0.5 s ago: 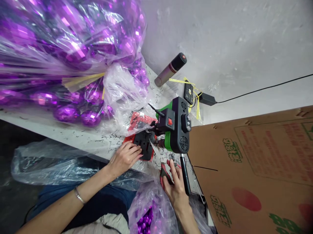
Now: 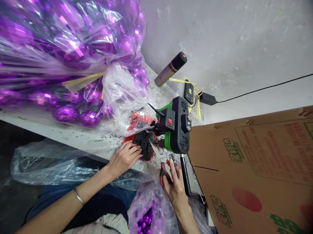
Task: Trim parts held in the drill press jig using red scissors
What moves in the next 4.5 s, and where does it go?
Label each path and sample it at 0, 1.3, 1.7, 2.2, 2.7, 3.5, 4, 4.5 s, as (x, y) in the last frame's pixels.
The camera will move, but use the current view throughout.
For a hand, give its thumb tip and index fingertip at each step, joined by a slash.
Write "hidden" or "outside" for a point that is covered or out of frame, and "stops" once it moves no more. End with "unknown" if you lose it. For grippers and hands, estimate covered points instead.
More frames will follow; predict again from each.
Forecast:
red-handled scissors: (164, 168) (163, 169) (161, 161) (163, 167) (156, 169) (151, 176) (149, 183) (146, 179)
left hand: (141, 154)/(143, 151) (141, 154)/(143, 151) (141, 154)/(144, 151) (147, 150)/(148, 148) (154, 145)/(155, 145) (152, 141)/(153, 142) stops
right hand: (165, 175)/(167, 160) (160, 175)/(164, 160) (163, 171)/(165, 156) (162, 173)/(167, 160) (154, 174)/(160, 162) (146, 183)/(153, 169) (145, 187)/(151, 174) (142, 187)/(148, 172)

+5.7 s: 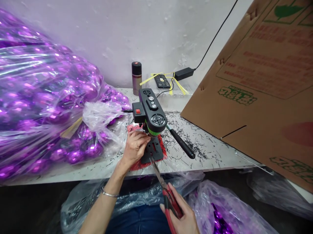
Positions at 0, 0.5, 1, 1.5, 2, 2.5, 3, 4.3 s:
red-handled scissors: (166, 191) (173, 188) (178, 163) (172, 155) (174, 159) (171, 157) (171, 158) (178, 162)
left hand: (149, 139)/(152, 139) (142, 141)/(145, 141) (147, 159)/(148, 154) stops
right hand: (163, 206)/(167, 184) (168, 197)/(173, 178) (181, 168)/(178, 150) (180, 160)/(172, 143) (176, 164)/(175, 143) (174, 163)/(173, 144) (174, 163)/(172, 143) (175, 168)/(177, 147)

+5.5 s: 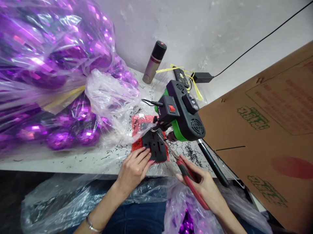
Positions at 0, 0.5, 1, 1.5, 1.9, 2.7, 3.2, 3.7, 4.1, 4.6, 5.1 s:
red-handled scissors: (183, 166) (188, 171) (187, 169) (184, 169) (187, 171) (187, 171) (184, 167) (189, 172) (189, 172) (201, 178) (187, 169)
right hand: (180, 179)/(181, 158) (182, 179)/(182, 161) (182, 180)/(183, 160) (180, 177)/(184, 157) (181, 178)/(185, 158) (181, 178)/(182, 157) (181, 180)/(182, 159) (181, 179)/(182, 159) (181, 178)/(180, 160) (199, 189)/(198, 170) (185, 178)/(186, 157)

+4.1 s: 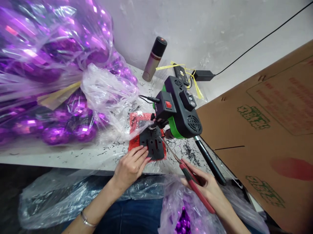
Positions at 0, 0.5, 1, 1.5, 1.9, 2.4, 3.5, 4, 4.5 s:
red-handled scissors: (185, 169) (197, 176) (184, 166) (182, 164) (178, 162) (177, 163) stops
right hand: (177, 175)/(177, 157) (194, 186)/(195, 167) (181, 175)/(183, 154) (183, 173)/(186, 153) (185, 172)/(189, 152) (181, 172)/(188, 154) (179, 173)/(185, 154) (179, 173)/(184, 153) (176, 171)/(181, 152)

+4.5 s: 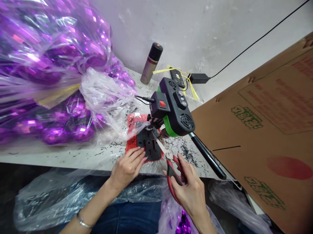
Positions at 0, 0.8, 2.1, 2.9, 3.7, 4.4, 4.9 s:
red-handled scissors: (171, 164) (171, 162) (173, 165) (174, 165) (174, 167) (186, 170) (179, 167)
right hand: (172, 171)/(177, 152) (175, 171)/(177, 152) (176, 173)/(185, 158) (177, 174)/(186, 160) (173, 176)/(177, 156) (184, 178)/(186, 163) (178, 178)/(180, 157)

